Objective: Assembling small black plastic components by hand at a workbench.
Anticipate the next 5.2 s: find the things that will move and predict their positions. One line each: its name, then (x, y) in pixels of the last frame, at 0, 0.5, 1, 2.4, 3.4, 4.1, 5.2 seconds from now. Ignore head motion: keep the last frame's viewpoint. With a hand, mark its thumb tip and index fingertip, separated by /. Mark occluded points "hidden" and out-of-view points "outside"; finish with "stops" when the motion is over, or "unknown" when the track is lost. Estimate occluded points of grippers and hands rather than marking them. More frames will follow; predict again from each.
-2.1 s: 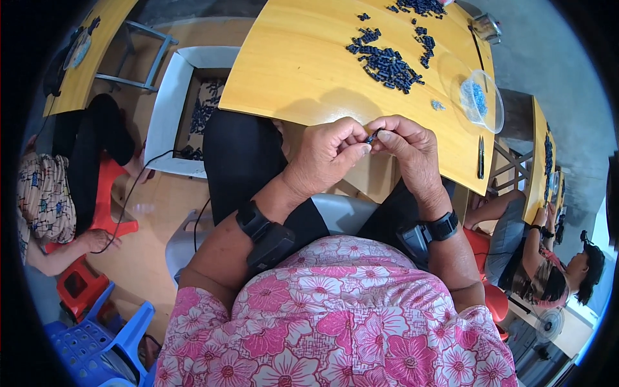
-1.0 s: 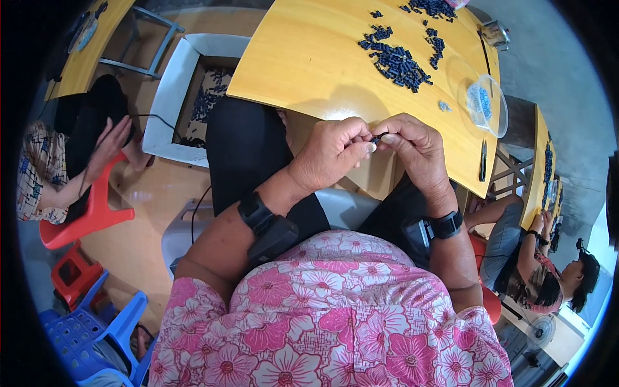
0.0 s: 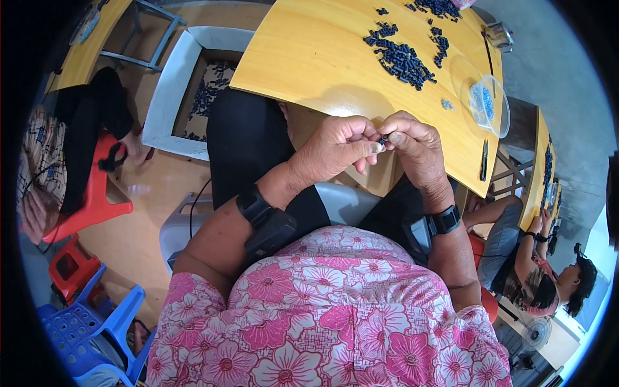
small black plastic component: (383, 140) (383, 136) (384, 135) (378, 132) (377, 134) (378, 135) (368, 148)
left hand: (377, 145)/(377, 147) (377, 141)/(376, 144) (377, 142)/(375, 142) (368, 137)/(366, 135) (371, 140)/(371, 139) (372, 140)/(375, 138) (361, 148)/(370, 144)
right hand: (393, 134)/(380, 134) (393, 129)/(382, 127) (393, 132)/(381, 126) (388, 130)/(381, 123) (387, 132)/(376, 125) (385, 130)/(377, 126) (379, 141)/(373, 136)

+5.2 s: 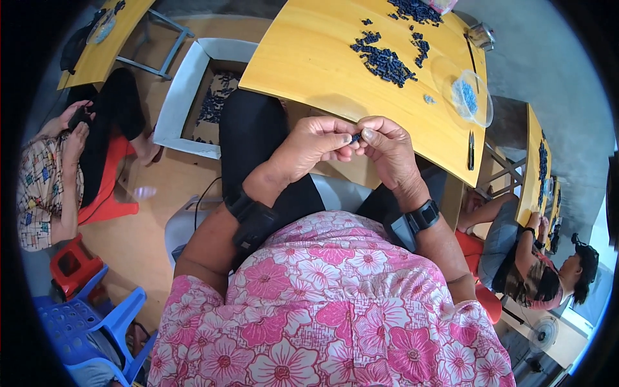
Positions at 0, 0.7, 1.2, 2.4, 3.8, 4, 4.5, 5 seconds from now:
small black plastic component: (356, 138) (371, 146) (388, 139) (370, 137) (362, 144) (361, 144) (365, 146) (363, 149)
left hand: (349, 138)/(358, 135) (366, 146)/(368, 134) (381, 140)/(383, 133) (364, 142)/(368, 141) (358, 141)/(364, 146) (358, 142)/(363, 147) (362, 147)/(365, 149) (360, 150)/(365, 150)
right hand: (365, 131)/(359, 127) (382, 138)/(374, 138) (401, 132)/(392, 134) (381, 129)/(374, 132) (371, 127)/(362, 132) (369, 129)/(362, 134) (370, 131)/(365, 138) (370, 136)/(364, 144)

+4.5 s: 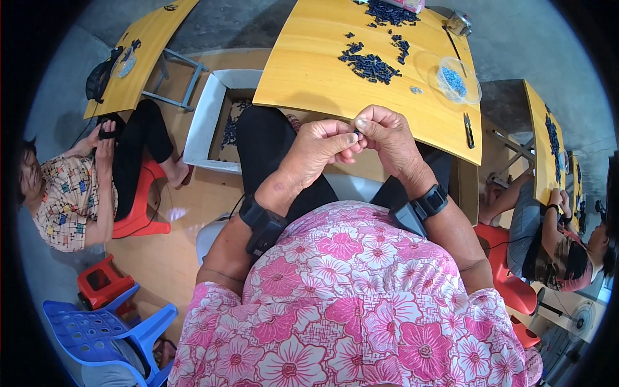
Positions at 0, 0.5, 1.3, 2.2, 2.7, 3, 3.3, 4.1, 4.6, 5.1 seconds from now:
small black plastic component: (357, 134) (355, 137) (333, 129) (343, 105) (336, 110) (346, 112) (343, 113) (344, 115) (348, 119) (354, 114)
left hand: (353, 135)/(358, 138) (352, 137)/(358, 138) (327, 128)/(336, 130) (340, 110)/(348, 112) (333, 116)/(340, 113) (343, 117)/(348, 114) (341, 120)/(346, 118) (348, 120)/(348, 103) (358, 124)/(356, 112) (361, 119)/(360, 106)
right hand: (358, 120)/(356, 127) (358, 124)/(355, 132) (470, 212)/(443, 188) outside (441, 163)/(428, 159) (358, 107)/(346, 129) (350, 104)/(342, 126) (346, 124)/(338, 121) (350, 127)/(345, 119) (356, 121)/(349, 115)

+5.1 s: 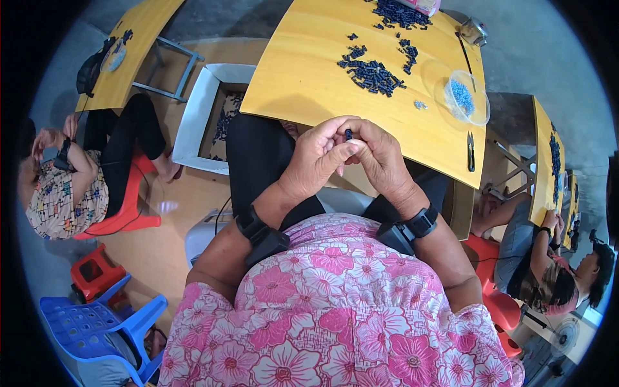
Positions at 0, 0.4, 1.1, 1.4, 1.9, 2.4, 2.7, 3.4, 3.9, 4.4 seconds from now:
small black plastic component: (348, 134) (345, 138) (480, 179) hidden hidden hidden hidden hidden hidden hidden
small black plastic component: hidden hidden hidden hidden hidden (373, 93) (373, 99) (362, 114) (355, 118) (358, 121)
left hand: (355, 142)/(356, 124) (354, 146)/(353, 133) (325, 154)/(336, 142) (324, 156)/(335, 146) (335, 145)/(344, 135) (339, 133)/(348, 123) (338, 134)/(349, 123) (350, 130)/(355, 123) (348, 119)/(351, 123) (350, 120)/(355, 123)
right hand: (350, 142)/(343, 133) (347, 143)/(341, 136) (478, 183)/(477, 173) (467, 207)/(471, 202) (429, 148)/(427, 141) (380, 98)/(378, 92) (378, 102)/(378, 100) (367, 119)/(364, 117) (361, 123)/(356, 114) (361, 126)/(359, 119)

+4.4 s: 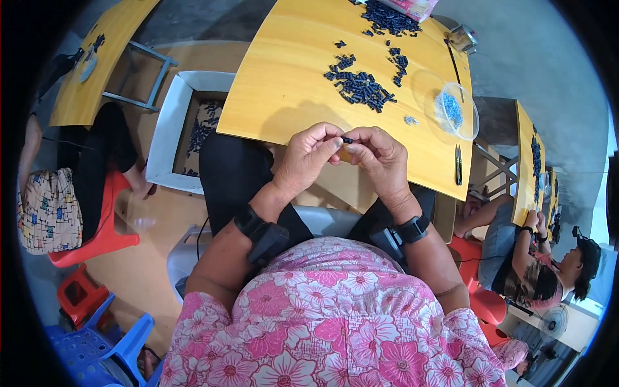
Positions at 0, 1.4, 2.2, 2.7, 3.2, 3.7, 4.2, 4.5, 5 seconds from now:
small black plastic component: (347, 140) (350, 156) (349, 156) (347, 155) (349, 155) (348, 155) (352, 153) (351, 151) (351, 147)
tiny silver metal spring: hidden hidden hidden hidden (414, 138) (413, 142) (383, 145) (358, 148) (356, 145)
left hand: (339, 140)/(344, 142) (346, 159)/(349, 155) (345, 160)/(348, 155) (343, 160)/(347, 154) (345, 159)/(347, 155) (344, 161)/(347, 156) (347, 159)/(351, 154) (347, 156)/(349, 152) (346, 153)/(347, 150)
right hand: (351, 146)/(348, 138) (413, 137)/(413, 134) (413, 138)/(416, 136) (417, 145)/(419, 134) (420, 147)/(418, 140) (420, 146)/(418, 142) (408, 145)/(407, 141) (367, 149)/(366, 141) (365, 149)/(360, 138)

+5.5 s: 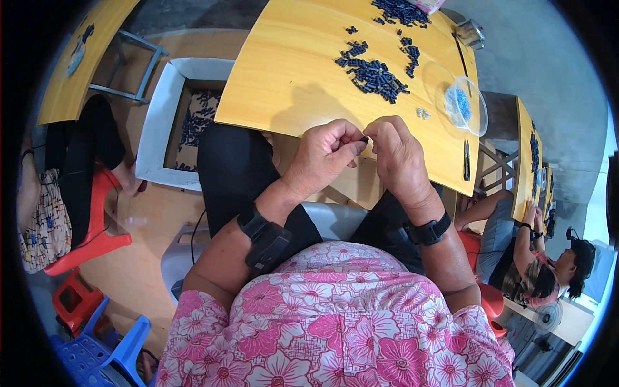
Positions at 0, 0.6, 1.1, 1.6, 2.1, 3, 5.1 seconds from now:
small black plastic component: (364, 139) (364, 140) (363, 140) (365, 141) (362, 136) (355, 133) (352, 132)
left hand: (359, 146)/(361, 143) (361, 148)/(361, 145) (359, 148)/(359, 145) (357, 147)/(360, 144) (357, 143)/(359, 141) (350, 140)/(350, 136) (350, 140)/(351, 136)
right hand: (376, 144)/(371, 132) (377, 151)/(363, 133) (374, 141)/(370, 123) (372, 144)/(364, 133) (372, 146)/(366, 133) (376, 99)/(373, 93) (367, 84)/(365, 75)

